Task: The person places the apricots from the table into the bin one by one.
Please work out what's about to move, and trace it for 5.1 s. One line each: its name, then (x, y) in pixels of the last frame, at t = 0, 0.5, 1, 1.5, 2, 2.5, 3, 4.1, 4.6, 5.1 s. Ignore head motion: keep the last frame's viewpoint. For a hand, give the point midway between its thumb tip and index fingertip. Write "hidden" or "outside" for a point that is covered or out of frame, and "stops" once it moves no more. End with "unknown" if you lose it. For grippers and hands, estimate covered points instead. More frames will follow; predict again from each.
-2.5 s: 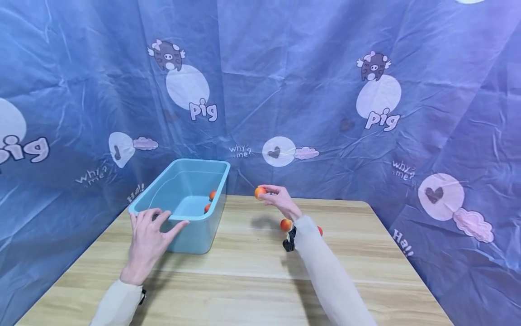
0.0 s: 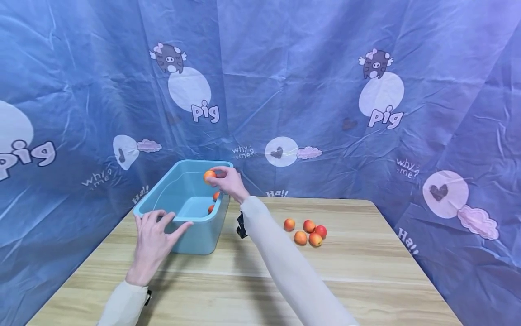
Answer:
orange-red apricot: (209, 177) (204, 179) (205, 179) (187, 203) stops
right hand: (210, 175) (205, 178) (207, 177) (211, 177) (218, 177) (228, 184) (240, 192) (266, 204) (285, 204) (301, 208)

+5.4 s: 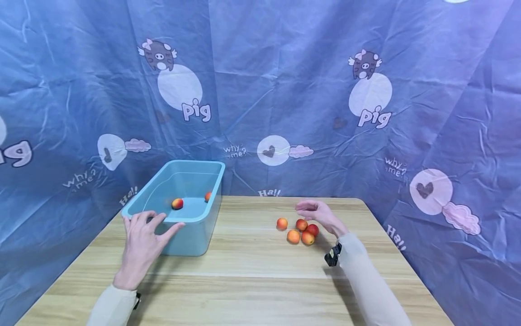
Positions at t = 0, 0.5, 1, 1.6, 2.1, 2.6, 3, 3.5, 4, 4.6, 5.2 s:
mostly red apricot: (313, 230) (313, 230) (313, 231) (314, 230) (316, 223) (317, 217) (312, 214) (301, 209) (287, 206) (267, 203) (248, 197)
right hand: (302, 213) (319, 224) (318, 231) (317, 233) (322, 225) (323, 219) (317, 215) (304, 210) (291, 206) (269, 205) (250, 199)

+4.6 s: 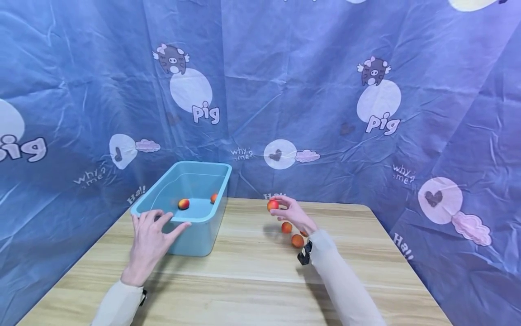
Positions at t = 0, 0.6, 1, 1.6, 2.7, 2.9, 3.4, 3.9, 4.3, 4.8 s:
mostly red apricot: (273, 206) (254, 199) (250, 198) (240, 192) (220, 180) (218, 179) (210, 179) (210, 181) (209, 179) (180, 216)
right hand: (274, 208) (256, 202) (250, 200) (240, 194) (220, 179) (218, 179) (211, 179) stops

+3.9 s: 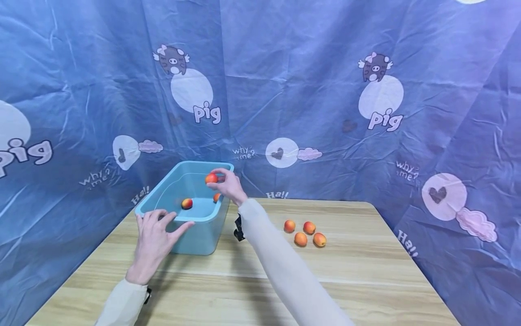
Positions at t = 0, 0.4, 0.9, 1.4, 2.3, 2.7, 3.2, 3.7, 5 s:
mostly red apricot: (211, 180) (211, 179) (182, 216) hidden hidden hidden hidden hidden hidden
right hand: (211, 180) (211, 179) (215, 179) (221, 182) (240, 195) (254, 200) (268, 203) (279, 206) (325, 226)

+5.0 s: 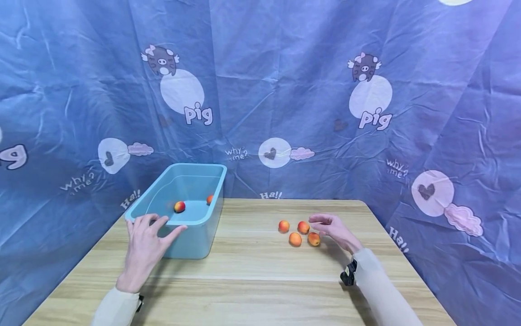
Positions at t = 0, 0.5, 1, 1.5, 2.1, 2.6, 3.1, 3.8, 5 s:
yellow-orange apricot: (314, 239) (314, 239) (313, 241) (313, 241) (311, 229) (305, 224) (297, 217) (281, 213) (255, 203)
right hand: (317, 225) (320, 235) (318, 243) (318, 243) (316, 230) (310, 224) (301, 217) (285, 214) (258, 204)

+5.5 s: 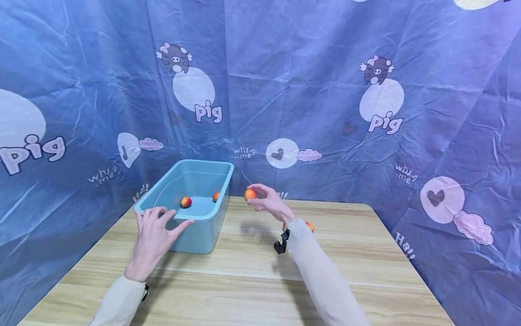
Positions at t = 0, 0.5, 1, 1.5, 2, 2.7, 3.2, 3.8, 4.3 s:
yellow-orange apricot: (251, 195) (241, 188) (229, 184) (217, 180) (218, 182) (221, 182) (218, 179) (197, 207) (197, 207)
right hand: (252, 197) (240, 187) (227, 183) (214, 178) (212, 177) (210, 177) (213, 173) (217, 175) (227, 180)

